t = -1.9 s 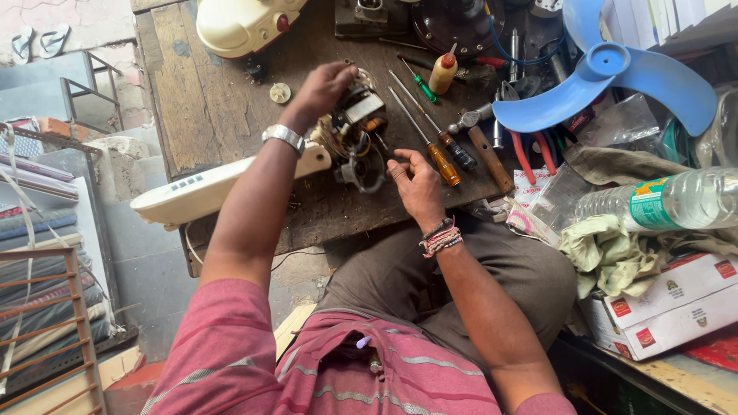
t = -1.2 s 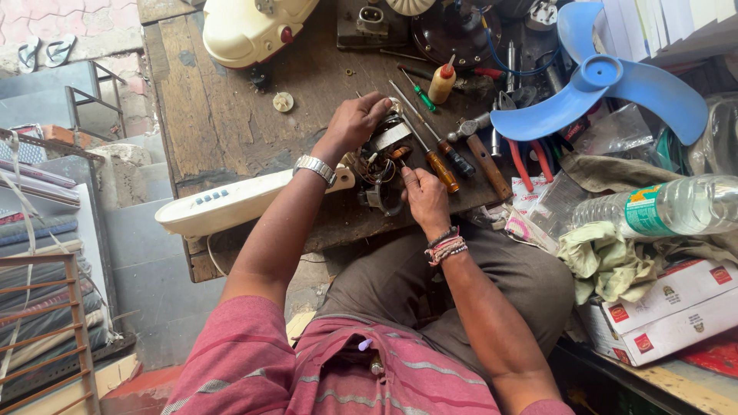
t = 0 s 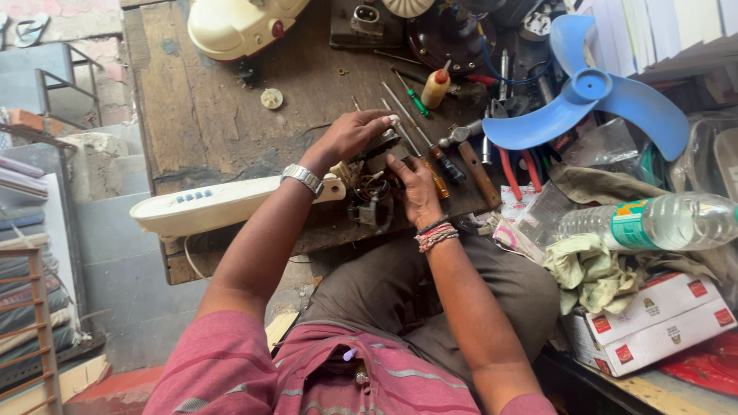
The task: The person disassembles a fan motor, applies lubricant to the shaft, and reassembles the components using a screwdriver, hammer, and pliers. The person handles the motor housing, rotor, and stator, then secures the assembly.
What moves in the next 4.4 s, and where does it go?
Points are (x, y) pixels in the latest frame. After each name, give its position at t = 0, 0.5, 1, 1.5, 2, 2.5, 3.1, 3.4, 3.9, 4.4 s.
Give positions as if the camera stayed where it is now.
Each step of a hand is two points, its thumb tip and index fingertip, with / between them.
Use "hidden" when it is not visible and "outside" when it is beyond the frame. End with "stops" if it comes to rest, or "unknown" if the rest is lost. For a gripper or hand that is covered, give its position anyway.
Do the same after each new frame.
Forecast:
fan motor assembly: (376, 159) (377, 155) (378, 153) (379, 153) (378, 154) (378, 151) (378, 147) (378, 147) (378, 139) (376, 136)
left hand: (388, 120)/(391, 116) (387, 120)/(389, 117) (385, 119)/(387, 115) (387, 122)/(389, 115) (386, 122)/(389, 118) (389, 141)/(391, 120) (373, 168)/(391, 114) (370, 166)/(390, 117) (372, 156)/(384, 109) (370, 151)/(382, 104)
right hand: (392, 158)/(393, 153) (385, 155)/(396, 149) (386, 153)/(393, 150) (382, 154)/(391, 149) (387, 151)/(387, 148) (387, 148)/(389, 142) (392, 151)/(396, 144) (397, 152)/(401, 148) (396, 177)/(394, 194) (397, 174)/(393, 192)

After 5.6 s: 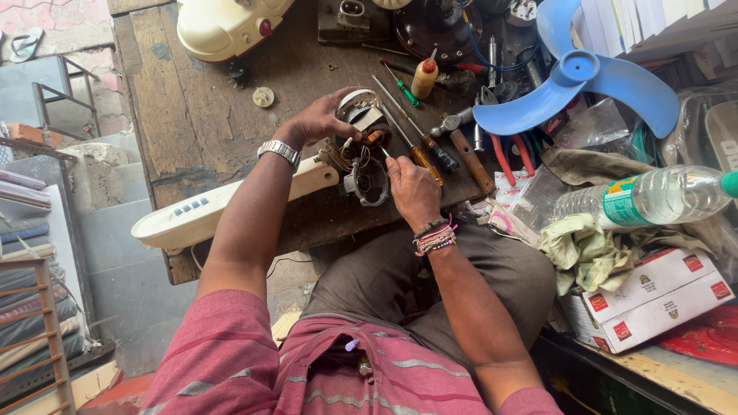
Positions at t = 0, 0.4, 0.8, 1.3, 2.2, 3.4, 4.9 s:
fan motor assembly: (363, 123) (365, 123) (365, 124) (364, 125) (365, 124) (365, 125) (364, 147)
left hand: (357, 140)/(367, 92) (358, 140)/(365, 91) (359, 141)/(367, 92) (358, 142)/(366, 93) (357, 142)/(365, 92) (358, 142)/(367, 93) (371, 116)/(376, 110)
right hand: (388, 158)/(399, 174) (389, 158)/(399, 175) (389, 159)/(399, 176) (383, 161)/(397, 175) (379, 161)/(396, 172) (392, 154)/(388, 172) (378, 148)/(380, 147)

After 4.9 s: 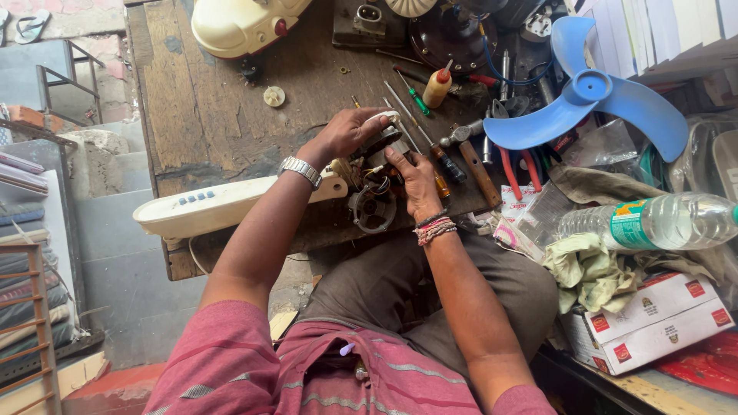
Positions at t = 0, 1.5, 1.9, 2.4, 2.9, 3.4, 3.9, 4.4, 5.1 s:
left hand: (385, 119)/(390, 113) (387, 122)/(390, 113) (395, 147)/(399, 120) (361, 116)/(365, 114) (350, 109)/(352, 108) (344, 105)/(342, 104) (362, 133)/(355, 124) (357, 154)/(353, 137) (372, 151)/(363, 138)
right hand: (389, 151)/(390, 149) (391, 147)/(388, 147) (391, 166)/(414, 149) (430, 171)/(444, 154) (430, 177)/(441, 164) (471, 174)/(483, 160) (399, 173)/(424, 147) (422, 123)/(447, 107) (441, 92)/(459, 79)

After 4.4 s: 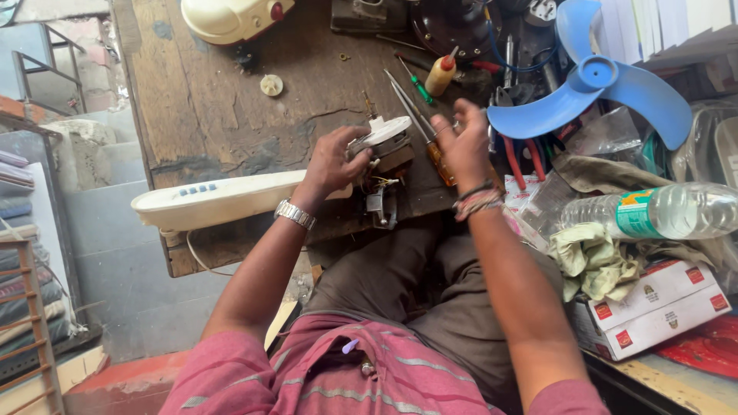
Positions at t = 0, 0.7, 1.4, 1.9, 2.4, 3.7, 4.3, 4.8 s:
fan motor assembly: (386, 152) (396, 155) (404, 157) (404, 156) (396, 155) (374, 192) (366, 204) (369, 203)
white fan stand with blue buttons: (236, 197) (236, 197) (236, 197) (236, 197) (236, 197) (198, 236) (198, 237) (209, 230)
oil bottle with red cap: (441, 75) (462, 80) (459, 141) (449, 134) (443, 136) (468, 189) (409, 196) (404, 192)
left hand: (370, 153)/(366, 135) (385, 149)/(375, 136) (389, 148)/(383, 140) (386, 146)/(380, 141) (377, 143)/(374, 138) (253, 250)/(256, 227) (262, 250)/(264, 230) (273, 249)/(277, 225)
right hand: (435, 120)/(459, 104) (452, 89)/(471, 74) (459, 155)/(463, 131) (450, 146)/(450, 123) (441, 149)/(446, 123) (457, 196)/(487, 168) (396, 202)/(421, 178) (393, 198)/(414, 177)

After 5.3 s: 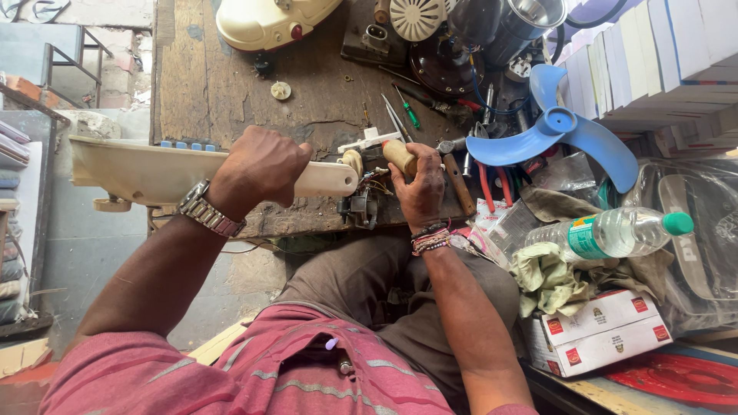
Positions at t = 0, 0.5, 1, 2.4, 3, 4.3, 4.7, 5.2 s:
oil bottle with red cap: (400, 158) (401, 157) (401, 158) (400, 158) (398, 160) (429, 147) (430, 147) (433, 140)
left hand: (281, 193)/(287, 165) (280, 187)/(286, 165) (280, 190)/(286, 165) (275, 193)/(284, 167) (276, 191)/(284, 167) (350, 154)/(342, 126) (356, 143)/(353, 131) (357, 141)/(352, 129)
right hand: (390, 165)/(410, 146) (391, 166)/(409, 147) (391, 167)/(410, 148) (390, 170)/(408, 144) (390, 171)/(404, 149) (421, 153)/(447, 133) (421, 150)/(449, 130) (440, 143)/(452, 136)

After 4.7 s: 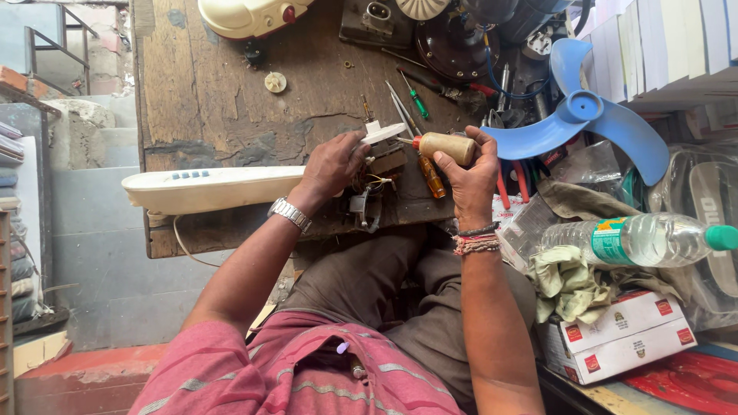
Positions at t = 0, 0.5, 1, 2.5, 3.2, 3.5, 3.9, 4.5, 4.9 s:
oil bottle with red cap: (446, 149) (450, 141) (473, 112) (445, 120) (445, 120) (448, 115) (460, 127) (424, 107) (421, 105)
left hand: (367, 147)/(363, 134) (367, 146)/(362, 132) (371, 143)/(363, 132) (384, 137)/(364, 97) (376, 125)/(361, 99) stops
right hand: (436, 154)/(466, 130) (457, 147)/(470, 136) (460, 123)/(494, 102) (370, 176)/(409, 151) (439, 132)/(472, 108) (438, 124)/(458, 108) (454, 137)/(477, 103) (421, 108)/(440, 82) (418, 106)/(436, 80)

